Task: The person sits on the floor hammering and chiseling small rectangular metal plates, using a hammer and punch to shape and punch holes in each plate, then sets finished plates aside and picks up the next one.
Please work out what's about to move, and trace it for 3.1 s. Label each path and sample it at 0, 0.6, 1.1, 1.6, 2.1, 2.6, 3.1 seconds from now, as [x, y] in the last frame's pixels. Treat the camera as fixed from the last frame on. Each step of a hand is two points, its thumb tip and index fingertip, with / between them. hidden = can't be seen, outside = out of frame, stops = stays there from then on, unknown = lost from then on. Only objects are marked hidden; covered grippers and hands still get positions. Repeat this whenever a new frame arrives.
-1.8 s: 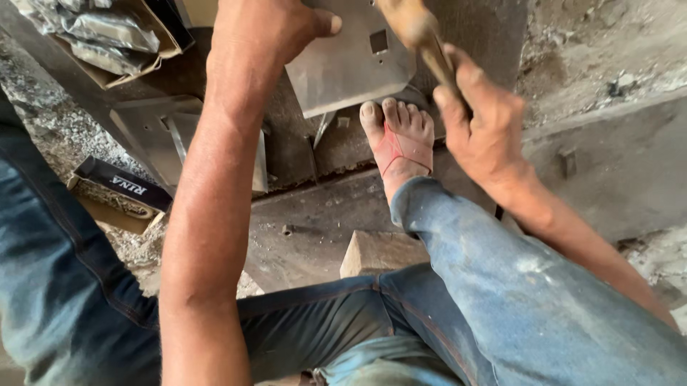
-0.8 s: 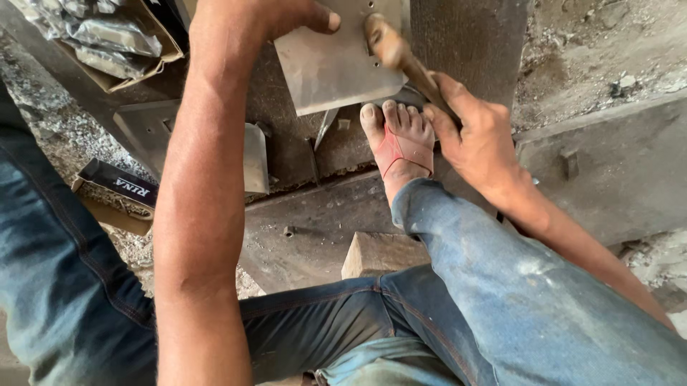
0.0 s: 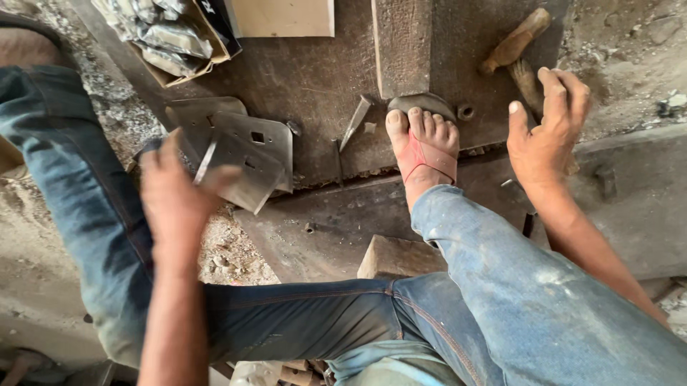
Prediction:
metal plate with square hole: [243, 172] [227, 169] stops
metal plate with chiseled square outline: [281, 17] [281, 17] outside [386, 26] [405, 38] [402, 63] [398, 63]
short steel chisel: hidden [283, 136] [283, 136] [283, 136] [283, 136] [278, 138] [290, 87]
left hand: [244, 166]/[185, 126] [298, 141]/[253, 85] [335, 11]/outside [435, 53]/outside [399, 80]/[366, 33] [295, 149]/[272, 130] [276, 90]/[282, 91]
right hand: [515, 112]/[540, 78] [502, 113]/[536, 77] [509, 116]/[536, 81] [492, 80]/[516, 46] [444, 0]/[468, 28] [443, 45]/[453, 48] [436, 46]/[453, 53]

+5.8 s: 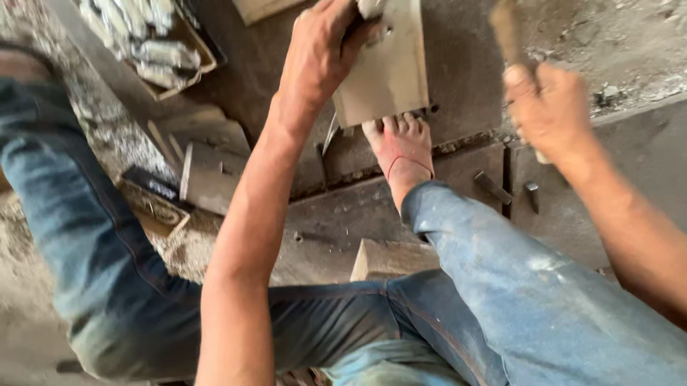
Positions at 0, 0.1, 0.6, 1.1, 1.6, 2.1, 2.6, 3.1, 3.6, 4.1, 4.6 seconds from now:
metal plate with chiseled square outline: [381, 66] [382, 64] [382, 57] [380, 58] [251, 150] [2, 207] [294, 99] [352, 49] [345, 49] stops
wooden-handled hammer: [515, 56] [491, 50] [463, 72] [471, 82] [471, 82] [471, 82] [487, 81] [501, 80] [513, 80] [470, 124] [432, 97]
short steel chisel: [368, 11] [370, 9] [297, 33] [330, 104] [175, 208] outside [254, 130] [308, 85] [320, 125] [260, 94] [310, 98]
rectangular steel anvil block: hidden hidden [353, 7] [353, 7] [353, 7] [366, 36] [376, 25] [474, 57] [488, 59] stops
left hand: [379, 22]/outside [379, 22]/outside [312, 4]/[308, 13] [335, 75]/[334, 86] [183, 176]/[186, 180] outside [262, 101]/[264, 114] [321, 69]/[311, 91] [323, 123]/[301, 122] [293, 102]/[281, 104] [318, 99]/[305, 104]
right hand: [513, 84]/[520, 109] [498, 90]/[510, 112] [477, 101]/[489, 84] [367, 124]/[371, 107] [537, 103]/[544, 85] [345, 17]/outside [359, 23]/outside [456, 47]/outside [505, 99]/[515, 97] [464, 152]/[470, 163] [436, 126]/[452, 137]

